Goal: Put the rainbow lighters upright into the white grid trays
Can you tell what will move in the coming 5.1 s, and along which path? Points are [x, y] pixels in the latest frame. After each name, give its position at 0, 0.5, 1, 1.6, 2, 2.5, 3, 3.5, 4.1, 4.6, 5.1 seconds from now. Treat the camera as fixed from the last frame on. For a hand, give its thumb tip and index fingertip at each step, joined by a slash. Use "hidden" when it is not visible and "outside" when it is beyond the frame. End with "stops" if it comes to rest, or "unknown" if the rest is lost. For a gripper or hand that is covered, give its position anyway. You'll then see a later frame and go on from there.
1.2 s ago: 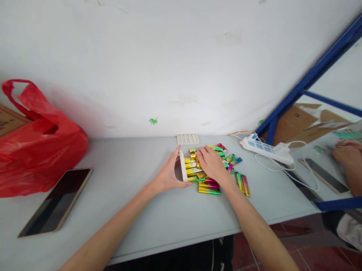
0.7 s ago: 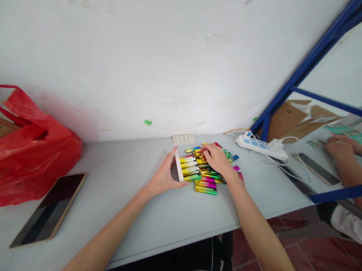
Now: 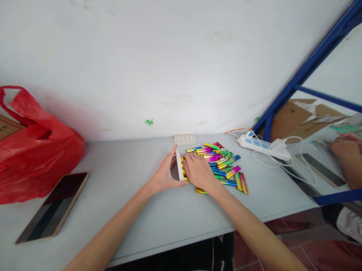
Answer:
white grid tray: [179, 166] [173, 166] [167, 167] [163, 166] [159, 166] [147, 148] [160, 144] [172, 139] [175, 142] [149, 173] [161, 172]
bunch of rainbow lighters: [188, 167] [183, 169] [181, 170] [182, 167] [185, 165] [186, 167] stops
left hand: [189, 183]/[178, 145] [181, 187]/[173, 147] [173, 185]/[173, 150] [171, 183]/[170, 150] [163, 180]/[164, 154] [151, 160]/[147, 149] [156, 150]/[158, 146] [172, 144]/[173, 138] [168, 147]/[167, 148] [137, 185]/[134, 182] [149, 185]/[153, 166]
right hand: [184, 161]/[183, 162] [188, 159]/[184, 155] [182, 165]/[179, 162] [173, 174]/[174, 172] [175, 176]/[176, 173] [184, 158]/[182, 152] [187, 157]/[186, 154] [188, 155]/[187, 153] [214, 140]/[209, 136] [210, 140]/[204, 139] [201, 136]/[201, 131]

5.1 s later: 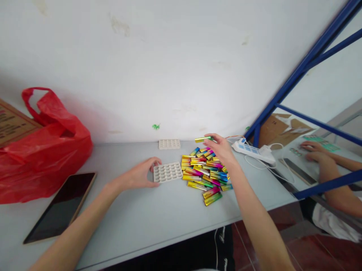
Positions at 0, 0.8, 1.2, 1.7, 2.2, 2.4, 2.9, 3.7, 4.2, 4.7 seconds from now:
white grid tray: [168, 172] [165, 175] [166, 174] [164, 175] [163, 178] [163, 179] [162, 180] [167, 175] [170, 173] [166, 174]
green and gold lighter: [204, 139] [172, 163] [176, 163] [174, 166] [167, 163] [163, 166] [157, 168] stops
red and gold lighter: hidden hidden hidden hidden hidden hidden hidden [203, 160] [196, 146] [173, 158]
left hand: [157, 184]/[161, 167] [161, 189]/[156, 173] [160, 188]/[157, 171] [158, 189]/[158, 171] [158, 191]/[156, 173] [157, 191]/[156, 173] [157, 192]/[154, 176] [157, 188]/[152, 175] [161, 189]/[156, 174] [161, 188]/[156, 174]
right hand: [205, 140]/[204, 136] [165, 157]/[172, 169] [169, 159]/[174, 170] [165, 162]/[171, 173] [162, 163]/[162, 165] [160, 165]/[163, 171] [154, 168]/[158, 171] [203, 161]/[200, 159] [200, 143]/[199, 143] [165, 153]/[170, 163]

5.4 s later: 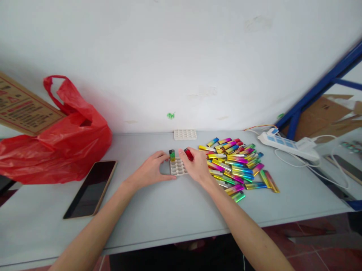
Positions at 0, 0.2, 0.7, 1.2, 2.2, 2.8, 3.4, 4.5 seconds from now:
red and gold lighter: [189, 154] [189, 155] [184, 154] [176, 158] [170, 158] stops
magenta and gold lighter: hidden hidden hidden hidden [213, 164] [214, 166] [200, 153] [183, 161]
right hand: [178, 150]/[188, 162] [180, 152]/[187, 163] [177, 152]/[179, 156] [174, 156]/[178, 160] [204, 160]/[204, 160] [212, 168]/[213, 166] [196, 141]/[196, 151] [174, 157]/[181, 169]

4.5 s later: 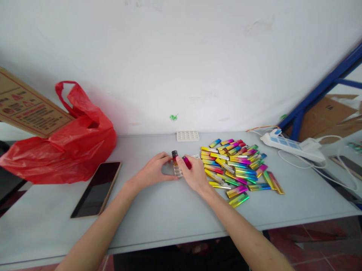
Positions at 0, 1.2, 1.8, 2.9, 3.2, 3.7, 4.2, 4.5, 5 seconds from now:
white grid tray: [180, 168] [182, 169] [183, 168] [189, 165] [183, 168] [182, 168] stops
magenta and gold lighter: [187, 162] [179, 162] [176, 162] stops
silver and gold lighter: hidden hidden hidden [211, 149] [185, 152] [188, 159] [189, 159] [188, 158] [182, 165]
right hand: [177, 158]/[185, 170] [177, 161]/[181, 165] [183, 162]/[185, 162] [216, 139]/[212, 138] [179, 150]/[182, 159] [182, 158]/[187, 169] [183, 157]/[188, 168] [181, 156]/[183, 160] [178, 163]/[184, 168]

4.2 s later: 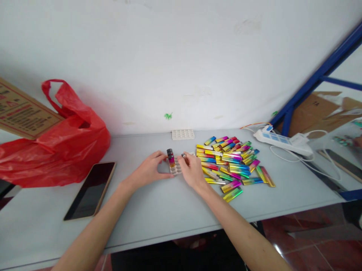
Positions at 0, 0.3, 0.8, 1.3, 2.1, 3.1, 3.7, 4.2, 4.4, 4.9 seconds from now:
silver and gold lighter: [184, 157] [183, 156] [176, 163] [176, 165] [170, 164] stops
silver and gold lighter: hidden hidden hidden hidden [213, 153] [186, 151] [184, 160] [185, 159] [185, 158] [181, 162]
right hand: [178, 155]/[183, 166] [176, 154]/[178, 158] [173, 161]/[179, 166] [172, 168]/[172, 167] [214, 152]/[213, 151] [177, 149]/[184, 158] [177, 160]/[184, 170] [178, 159]/[185, 169] [177, 157]/[183, 166] [176, 159]/[182, 166]

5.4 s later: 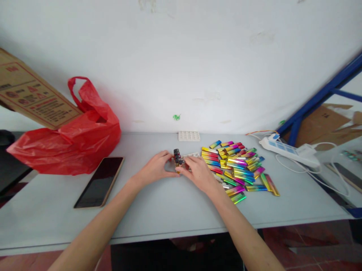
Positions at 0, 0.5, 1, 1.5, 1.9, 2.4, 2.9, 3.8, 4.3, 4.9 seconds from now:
white grid tray: [187, 163] [188, 166] [187, 168] [187, 167] [187, 167] [184, 168] [185, 171] [185, 172] [184, 172] [187, 171]
silver and gold lighter: [180, 166] [174, 170] stops
silver and gold lighter: hidden [209, 152] [210, 149] [208, 141] [198, 152] [194, 154] [194, 154] [189, 155] [180, 159] [182, 158]
left hand: [181, 175]/[174, 165] [175, 175]/[175, 166] [179, 180]/[173, 164] [180, 177]/[171, 163] [178, 176]/[174, 161] [178, 178]/[172, 164] [180, 182]/[172, 167] stops
right hand: [176, 169]/[182, 169] [204, 149]/[202, 153] [212, 152]/[212, 151] [213, 137]/[213, 129] [192, 144]/[189, 146] [184, 151]/[194, 164] [186, 151]/[195, 163] [186, 152]/[189, 160] [179, 162]/[181, 162] [208, 155]/[209, 158]

